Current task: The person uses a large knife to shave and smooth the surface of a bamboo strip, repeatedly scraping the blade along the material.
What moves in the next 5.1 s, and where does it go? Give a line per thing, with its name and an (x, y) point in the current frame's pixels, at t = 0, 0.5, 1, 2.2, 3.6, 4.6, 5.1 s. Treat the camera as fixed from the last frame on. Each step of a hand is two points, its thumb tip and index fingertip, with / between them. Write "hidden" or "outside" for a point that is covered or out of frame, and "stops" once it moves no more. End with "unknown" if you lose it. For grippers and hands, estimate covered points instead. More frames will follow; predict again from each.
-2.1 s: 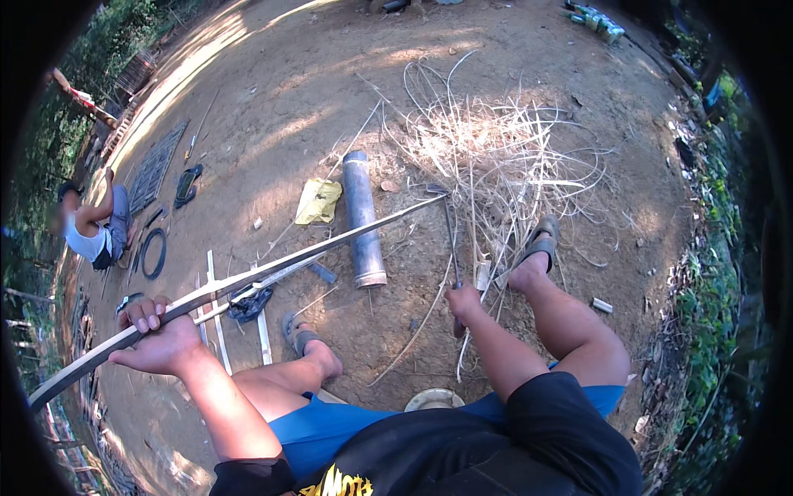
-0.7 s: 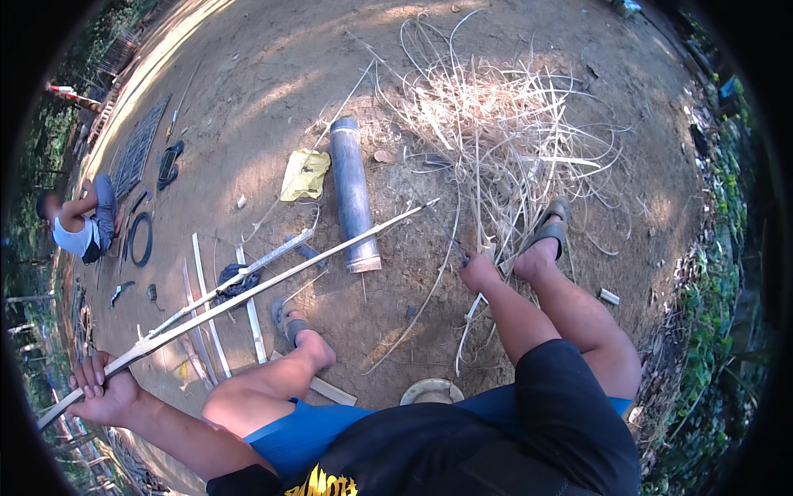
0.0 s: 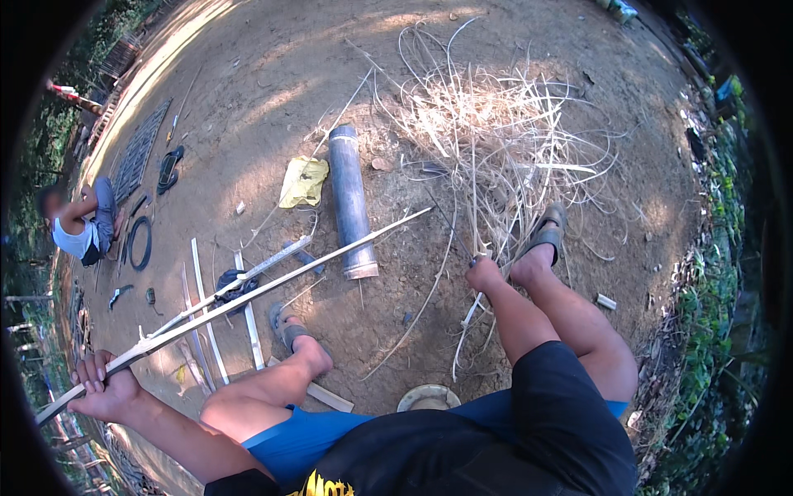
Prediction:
long tapered bamboo strip: (167, 337) (168, 339) (168, 333) (151, 352) (182, 451) (204, 462) (220, 475)
large knife with wooden handle: (456, 236) (436, 236) (456, 236) (449, 258) (274, 265) (258, 294) (314, 274)
left hand: (70, 411)/(80, 380) (71, 405)/(83, 379) (72, 390)/(85, 366) (79, 414)/(72, 384) outside/(111, 471) outside outside
right hand: (467, 272)/(472, 271) (457, 275)/(460, 268) (471, 274)/(474, 264) (446, 303)/(451, 303) (337, 368)/(337, 352) (335, 404)/(335, 391) (348, 383)/(350, 372)

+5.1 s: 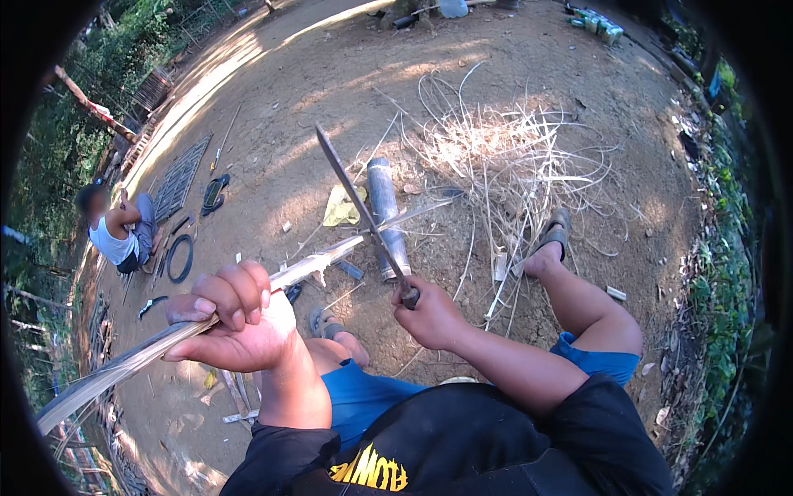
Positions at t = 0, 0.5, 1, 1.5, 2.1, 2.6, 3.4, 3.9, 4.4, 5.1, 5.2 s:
long tapered bamboo strip: (316, 262) (307, 265) (305, 267) (300, 261) (251, 286) (236, 286) (211, 294) (198, 303) (185, 308) (199, 304) (206, 297)
large knife with wooden handle: (369, 223) (345, 236) (337, 248) (392, 228) (365, 263) (372, 256) (355, 239) (376, 239) (449, 255) (455, 257) (458, 263)
left hand: (167, 370)/(205, 310) (162, 369)/(197, 309) (165, 369)/(198, 313) (158, 359)/(190, 305) (105, 375)/(129, 333) (101, 355)/(121, 320) (90, 335)/(111, 316) (84, 339)/(109, 312) (78, 339)/(105, 321) (101, 345)/(117, 319) (105, 342)/(118, 311)
right hand: (390, 312)/(392, 305) (388, 313)/(389, 303) (398, 308)/(397, 297) (423, 288)/(424, 277) (405, 301)/(402, 291) (407, 287)/(405, 278) (403, 278)/(398, 267) (419, 271)/(418, 265) (450, 268)/(450, 265) (453, 284)/(455, 287) (449, 290)/(451, 292)

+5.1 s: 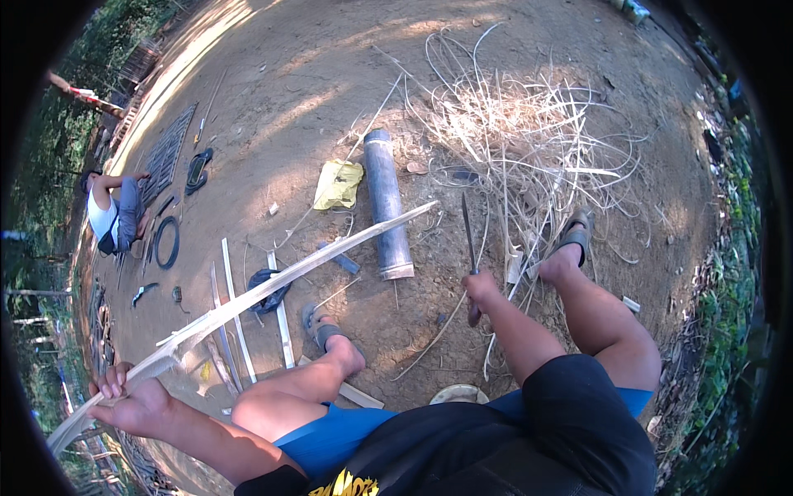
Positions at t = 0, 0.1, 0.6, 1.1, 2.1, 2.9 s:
long tapered bamboo strip: (176, 343) (180, 342) (209, 400) (237, 409) (192, 361) (165, 349)
large knife with wooden handle: (471, 252) (474, 260) (305, 299) (352, 294) (382, 242) (444, 229)
left hand: (90, 413)/(96, 385) (93, 417)/(94, 382) (118, 486)/(121, 458) outside/(142, 492) (92, 456)/(100, 435) (68, 413)/(82, 396)
right hand: (466, 282)/(469, 285) (462, 290)/(464, 292) (374, 362)/(373, 342) (390, 346)/(387, 330) (427, 293)/(426, 281) (452, 264)/(452, 255)

